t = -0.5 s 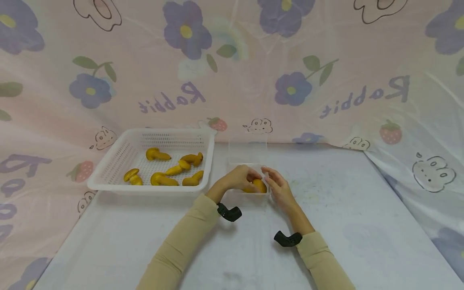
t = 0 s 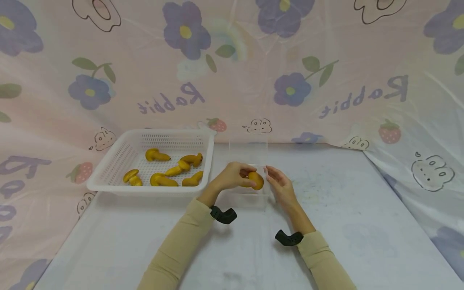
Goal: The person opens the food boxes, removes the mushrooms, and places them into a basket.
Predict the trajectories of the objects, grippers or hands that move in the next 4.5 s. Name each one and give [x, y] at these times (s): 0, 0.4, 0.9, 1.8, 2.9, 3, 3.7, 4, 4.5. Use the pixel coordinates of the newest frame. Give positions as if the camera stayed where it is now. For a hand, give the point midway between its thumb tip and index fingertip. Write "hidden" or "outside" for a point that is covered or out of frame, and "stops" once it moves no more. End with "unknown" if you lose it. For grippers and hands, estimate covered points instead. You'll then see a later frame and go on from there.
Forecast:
yellow-brown mushroom: [254, 180] [252, 175] [245, 170] [223, 154] [190, 149] [188, 149] [171, 147] [166, 150] hidden
left hand: [259, 178] [256, 172] [248, 166] [225, 151] [191, 144] [189, 144] [172, 144] [167, 146] unknown

